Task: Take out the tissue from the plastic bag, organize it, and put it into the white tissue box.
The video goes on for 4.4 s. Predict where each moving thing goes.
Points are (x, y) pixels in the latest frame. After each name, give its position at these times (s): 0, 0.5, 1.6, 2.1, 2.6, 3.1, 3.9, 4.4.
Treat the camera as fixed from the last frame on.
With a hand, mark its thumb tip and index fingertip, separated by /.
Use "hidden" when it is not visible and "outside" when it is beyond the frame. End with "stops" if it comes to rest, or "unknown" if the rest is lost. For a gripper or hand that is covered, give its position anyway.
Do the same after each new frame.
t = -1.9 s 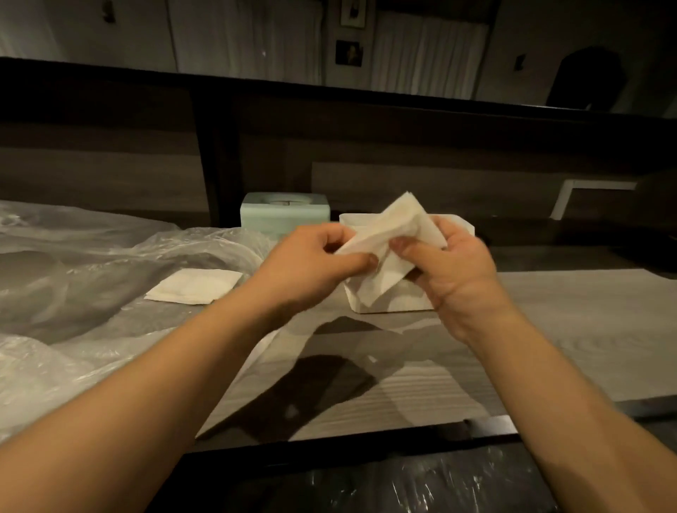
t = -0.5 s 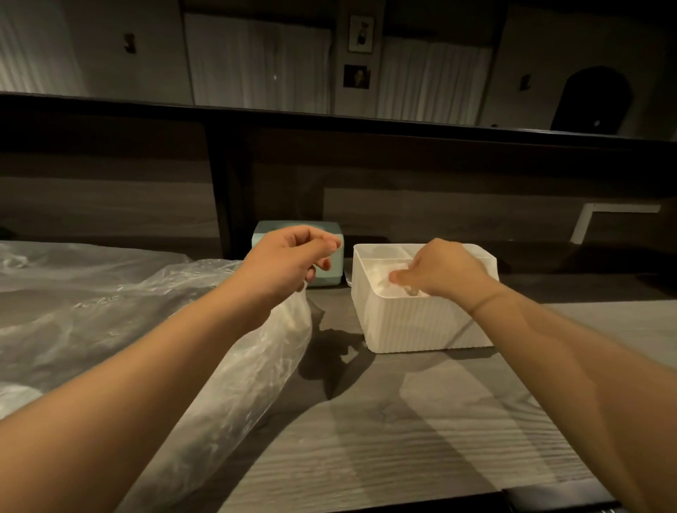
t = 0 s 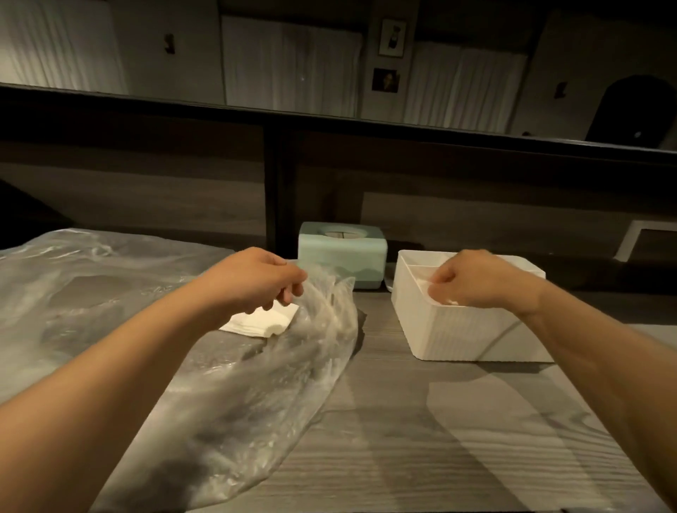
white folded tissue stack: (429, 289) (470, 292) (470, 292) (470, 292) (470, 292) (470, 292) hidden hidden
white folded tissue stack: (260, 318) (261, 314) (257, 309) (254, 310) (254, 309) (295, 262) (499, 272) (481, 291)
left hand: (301, 273)/(298, 296) (239, 314)/(257, 296) (261, 316)/(259, 300) (260, 310)/(258, 304) (256, 306)/(256, 301) (292, 265)/(286, 267) (487, 275)/(481, 277) (488, 294)/(468, 290)
right hand: (432, 286)/(432, 293) (249, 317)/(253, 298) (281, 306)/(271, 292) (260, 307)/(265, 285) (269, 306)/(268, 298) (298, 256)/(299, 250) (510, 253)/(504, 255) (494, 285)/(481, 283)

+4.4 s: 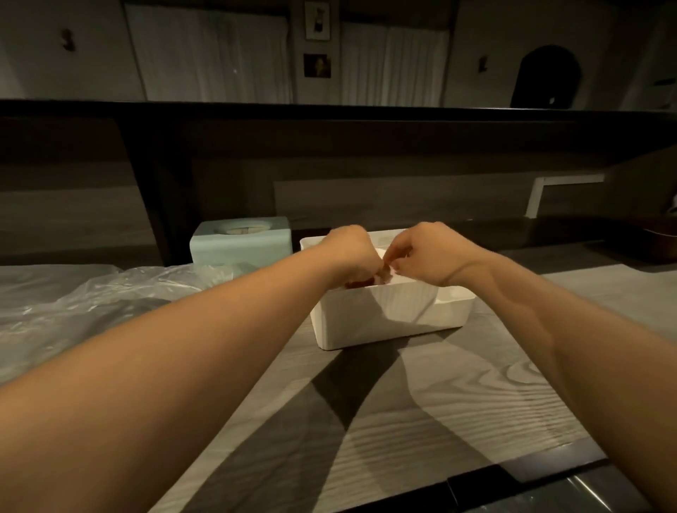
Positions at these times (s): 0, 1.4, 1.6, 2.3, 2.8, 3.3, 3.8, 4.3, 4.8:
white folded tissue stack: (384, 268) (359, 280) (359, 280) (359, 280) (359, 280) hidden hidden hidden hidden
white tissue box lid with gold-rimmed slot: hidden (301, 275) (313, 273) (355, 234) (381, 216) (388, 270) (392, 269) (386, 271) (367, 257)
left hand: (387, 270)/(369, 268) (287, 286)/(302, 269) (306, 285)/(311, 274) (314, 250)/(314, 250) (354, 226)/(351, 229) (364, 285)/(368, 279) (389, 258)/(376, 234) (392, 268)/(371, 274) (381, 271)/(364, 240)
right hand: (392, 260)/(381, 260) (344, 269)/(368, 304) (358, 267)/(370, 289) (387, 259)/(396, 285) (404, 242)/(401, 211) (412, 283)/(405, 281) (402, 257)/(393, 255) (399, 265)/(393, 247) (385, 250)/(385, 251)

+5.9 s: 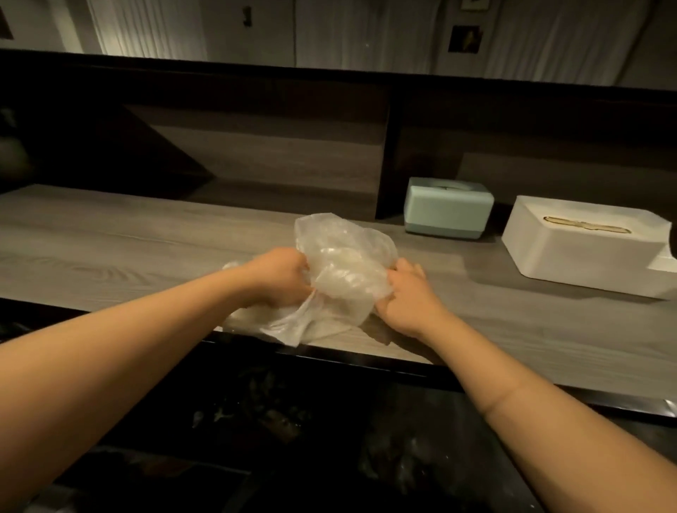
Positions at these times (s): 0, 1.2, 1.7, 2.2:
clear plastic bag: (323, 280) outside outside outside
left hand: (324, 292)/(315, 282) outside outside outside
right hand: (362, 289)/(362, 290) outside outside outside

